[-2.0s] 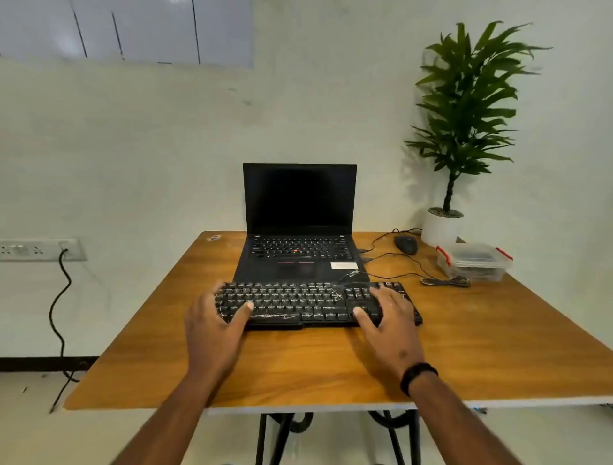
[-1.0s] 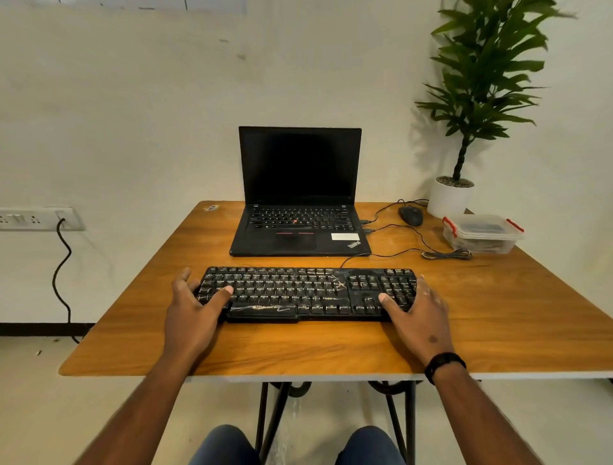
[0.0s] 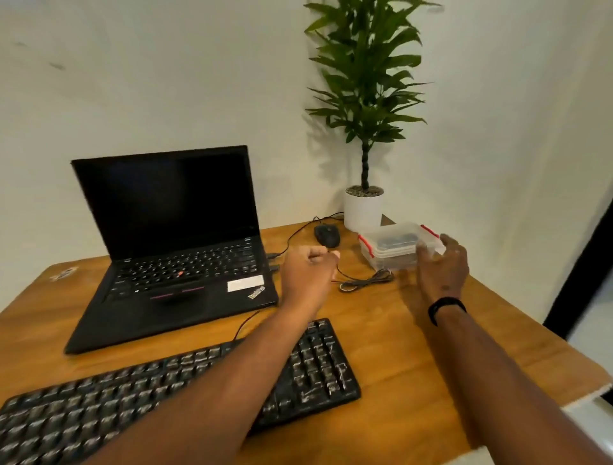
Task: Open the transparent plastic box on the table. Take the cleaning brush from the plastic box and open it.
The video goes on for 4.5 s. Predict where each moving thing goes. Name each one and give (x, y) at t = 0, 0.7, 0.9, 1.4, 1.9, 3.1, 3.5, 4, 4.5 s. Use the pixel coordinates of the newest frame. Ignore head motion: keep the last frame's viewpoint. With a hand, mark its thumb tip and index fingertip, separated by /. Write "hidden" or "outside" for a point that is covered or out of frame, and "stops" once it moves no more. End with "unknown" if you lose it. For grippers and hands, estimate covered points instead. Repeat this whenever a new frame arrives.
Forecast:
transparent plastic box with red latches: (399, 250) (388, 257) (387, 269) (390, 280) stops
transparent plastic lid: (399, 238) (388, 243) (386, 256) (389, 267) (391, 268) (438, 346) (435, 345) stops
black retractable cleaning brush: hidden (390, 247) (388, 260) (391, 270) (391, 270) (391, 270) (391, 270) (387, 270) (385, 269)
left hand: (336, 253)/(337, 254) (359, 249)/(346, 247) (354, 261)/(338, 259) (343, 283)/(332, 280) (337, 277)/(332, 280) (383, 347)/(389, 342) (376, 338)/(388, 328) (365, 281)/(364, 282) (371, 288)/(364, 282)
right hand: (419, 243)/(439, 236) (425, 236)/(426, 237) (424, 249)/(425, 255) (430, 254)/(430, 265) (446, 262)/(441, 267) (485, 331)/(484, 319) (474, 327)/(477, 316) (398, 272)/(384, 258) (392, 271)/(377, 263)

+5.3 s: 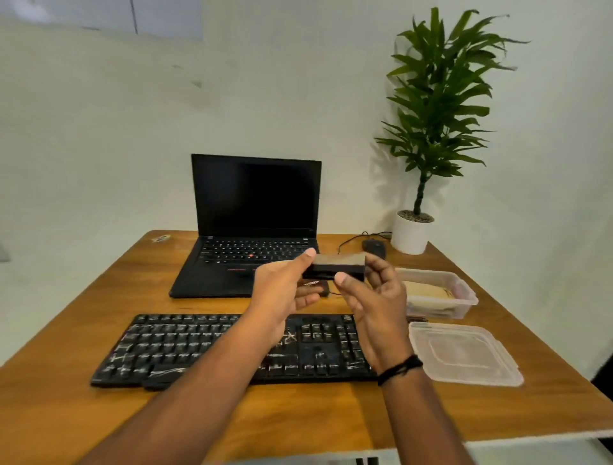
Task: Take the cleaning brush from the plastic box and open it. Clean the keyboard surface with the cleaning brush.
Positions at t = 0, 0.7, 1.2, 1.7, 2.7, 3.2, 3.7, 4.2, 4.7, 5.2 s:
black retractable cleaning brush: (335, 268) (288, 309) (272, 311) (273, 300) (278, 304) (242, 296) (188, 272) (149, 294) (153, 286) (157, 290)
left hand: (312, 251)/(318, 263) (260, 287)/(265, 284) (255, 324)/(243, 281) (267, 331)/(246, 289) (267, 319)/(264, 301) (220, 312)/(225, 294) (111, 374)/(92, 283) (133, 391)/(111, 290) (132, 392)/(114, 296) (139, 390)/(120, 294)
right hand: (338, 279)/(360, 256) (270, 324)/(275, 290) (273, 311)/(276, 298) (266, 301)/(282, 287) (261, 288)/(261, 301) (249, 284)/(231, 299) (161, 272)/(176, 265) (118, 299)/(134, 293) (118, 291)/(137, 285) (124, 293)/(140, 289)

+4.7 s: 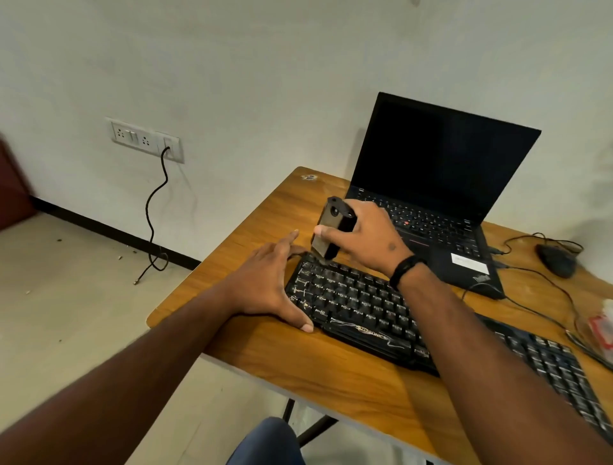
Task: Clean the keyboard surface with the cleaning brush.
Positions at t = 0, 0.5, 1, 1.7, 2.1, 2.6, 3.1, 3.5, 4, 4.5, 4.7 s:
black retractable cleaning brush: (332, 230) (336, 235) (342, 247) (348, 247) (358, 252) (358, 260) (344, 239) (324, 247) (316, 239) (317, 250) (331, 248)
right hand: (316, 228)/(332, 227) (320, 232)/(335, 233) (326, 245)/(340, 244) (333, 243)/(346, 242) (344, 246)/(358, 250) (342, 254)/(357, 257) (328, 238)/(339, 238) (311, 243)/(323, 245) (302, 235)/(313, 238) (303, 247)/(314, 248) (315, 244)/(327, 244)

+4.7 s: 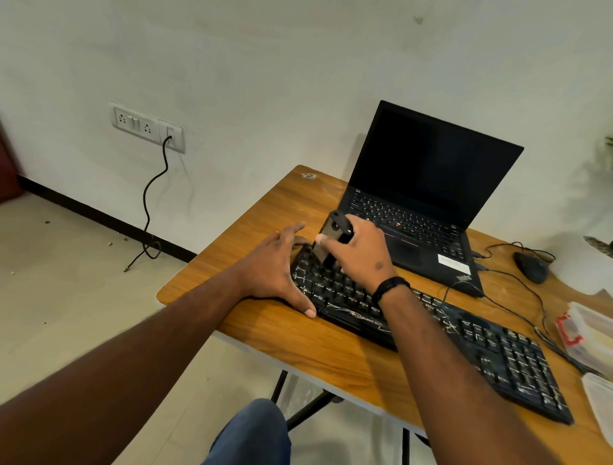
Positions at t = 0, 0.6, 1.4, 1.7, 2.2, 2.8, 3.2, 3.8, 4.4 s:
black retractable cleaning brush: (331, 239) (342, 252) (321, 236) (328, 220) (349, 226) (356, 238) (345, 253) (355, 244) (340, 250)
right hand: (317, 234)/(328, 235) (328, 244)/(342, 239) (308, 231)/(319, 215) (314, 222)/(326, 206) (335, 227)/(345, 214) (343, 237)/(355, 228) (335, 243)/(347, 239) (343, 233)/(351, 239) (327, 244)/(345, 258)

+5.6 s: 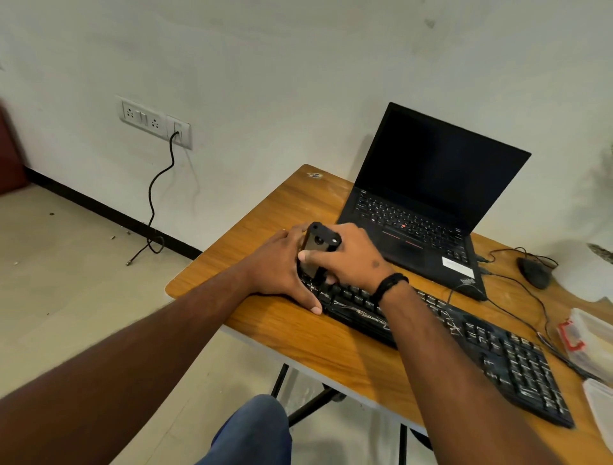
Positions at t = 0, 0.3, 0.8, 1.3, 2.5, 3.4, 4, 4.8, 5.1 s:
black retractable cleaning brush: (318, 251) (321, 258) (353, 249) (349, 258) (331, 230) (327, 256) (330, 265) (339, 223) (340, 225)
left hand: (320, 308)/(316, 229) (320, 311)/(313, 225) (312, 307)/(311, 224) (309, 307)/(308, 225) (309, 309)/(309, 225) (307, 308)/(309, 225) (310, 311)/(310, 225) stops
right hand: (303, 252)/(314, 253) (303, 261)/(309, 256) (334, 252)/(348, 255) (331, 257)/(343, 258) (315, 225)/(327, 229) (309, 260)/(312, 242) (313, 264)/(325, 248) (321, 224)/(337, 210) (325, 221)/(341, 210)

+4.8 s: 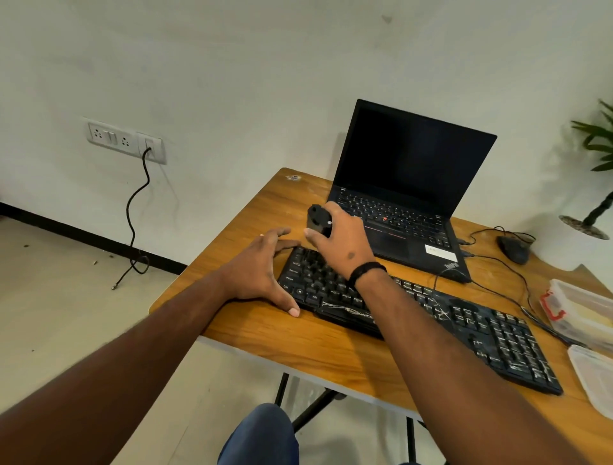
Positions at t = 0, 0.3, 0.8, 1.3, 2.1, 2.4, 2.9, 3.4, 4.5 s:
black retractable cleaning brush: (319, 224) (320, 225) (314, 252) (346, 247) (332, 254) (333, 245) (347, 243) (349, 281) (365, 281)
left hand: (302, 317)/(292, 228) (303, 316)/(294, 227) (303, 316)/(291, 229) (304, 317)/(292, 229) (315, 317)/(301, 229) (313, 316)/(300, 232) (315, 316)/(301, 234) stops
right hand: (302, 226)/(316, 211) (305, 224)/(320, 211) (301, 251)/(311, 237) (331, 248)/(346, 236) (318, 248)/(329, 238) (321, 241)/(332, 234) (334, 242)/(349, 226) (328, 275)/(341, 264) (343, 281)/(350, 257)

